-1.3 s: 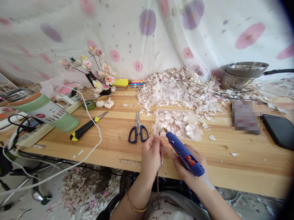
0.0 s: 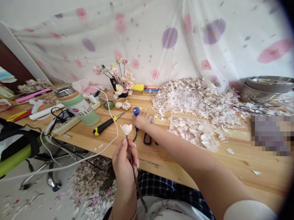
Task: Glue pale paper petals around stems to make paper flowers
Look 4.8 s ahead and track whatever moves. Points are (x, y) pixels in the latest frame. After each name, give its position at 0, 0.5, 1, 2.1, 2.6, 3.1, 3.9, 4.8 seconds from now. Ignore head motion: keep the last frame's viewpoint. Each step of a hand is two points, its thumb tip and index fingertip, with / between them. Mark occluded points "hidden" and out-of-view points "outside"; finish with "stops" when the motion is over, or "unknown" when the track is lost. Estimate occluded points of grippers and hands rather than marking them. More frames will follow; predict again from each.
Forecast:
paper flower on brown stem: (127, 134) (139, 131) (165, 131) (186, 138) (187, 140) (188, 141) (194, 145) (191, 140)
pale paper petal: (176, 153) (176, 153) (180, 154) (192, 140) (191, 141) (192, 142) (198, 148) (201, 141)
left hand: (127, 139)/(133, 145) (141, 135)/(143, 144) (166, 135)/(167, 144) (186, 141)/(185, 152) (189, 143)/(186, 155) (187, 144)/(185, 156) (190, 149)/(188, 160) (188, 150)/(193, 160)
right hand: (130, 118)/(134, 115) (168, 133)/(165, 137) (177, 155)/(178, 156) (191, 135)/(195, 135) (191, 137)/(195, 136) (195, 138)/(188, 140) (200, 146)/(191, 147) (203, 145)/(191, 139)

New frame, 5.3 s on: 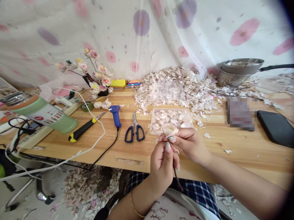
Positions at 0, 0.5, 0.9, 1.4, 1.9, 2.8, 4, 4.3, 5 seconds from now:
paper flower on brown stem: (169, 134) (169, 134) (172, 153) (181, 174) (180, 172) (188, 187) (187, 182) (183, 176) (187, 174)
left hand: (168, 146)/(174, 154) (158, 146)/(157, 137) (176, 171)/(173, 137) (184, 187)/(190, 155) (185, 188)/(190, 162) (191, 199)/(208, 172) (186, 191)/(205, 170) (183, 188)/(201, 167) (183, 196)/(191, 154)
right hand: (168, 138)/(162, 141) (169, 139)/(165, 145) (176, 163)/(170, 167) (178, 174)/(179, 181) (184, 177)/(182, 181) (201, 216)/(199, 175) (214, 217)/(195, 176) (215, 212)/(195, 178) (193, 198)/(181, 180)

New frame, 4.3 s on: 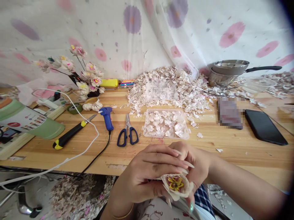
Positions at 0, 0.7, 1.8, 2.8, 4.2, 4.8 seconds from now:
paper flower on brown stem: (176, 185) (181, 183) (178, 194) (182, 194) (172, 156) (174, 157)
left hand: (176, 202)/(194, 175) (176, 209)/(184, 161) (177, 200)/(186, 181) (179, 201)/(191, 184) (168, 169)/(177, 153) (164, 172)/(179, 152)
right hand: outside/(189, 184) (187, 209)/(175, 187) outside/(184, 190) outside/(186, 187) (166, 172)/(170, 163) (160, 167)/(169, 163)

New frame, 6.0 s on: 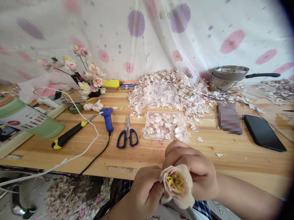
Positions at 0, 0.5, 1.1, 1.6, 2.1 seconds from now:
paper flower on brown stem: (177, 185) (173, 182) (151, 155) (154, 152) (160, 152)
right hand: (171, 192)/(173, 184) (173, 189)/(162, 181) (178, 141)/(177, 137) (185, 134)/(181, 136) (185, 129)/(180, 131)

